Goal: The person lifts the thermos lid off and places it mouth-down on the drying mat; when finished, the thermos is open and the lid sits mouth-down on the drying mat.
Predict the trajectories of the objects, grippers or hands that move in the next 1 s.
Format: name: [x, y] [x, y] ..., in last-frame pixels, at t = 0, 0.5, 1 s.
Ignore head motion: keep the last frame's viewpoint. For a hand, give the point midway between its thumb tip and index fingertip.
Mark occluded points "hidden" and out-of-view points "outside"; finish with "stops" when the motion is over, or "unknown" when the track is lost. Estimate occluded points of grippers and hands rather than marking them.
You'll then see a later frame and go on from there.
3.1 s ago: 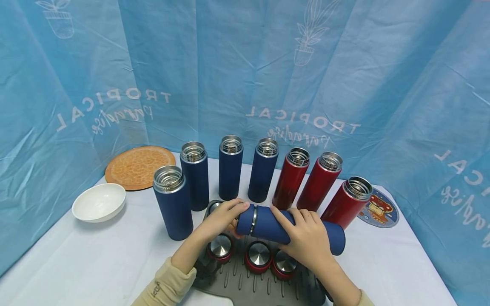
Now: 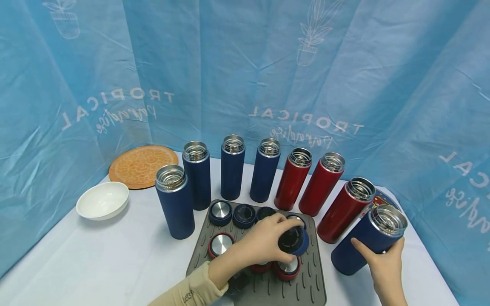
navy blue thermos lid: [294, 240] [326, 263] hidden
left hand: [293, 239] [322, 265] unknown

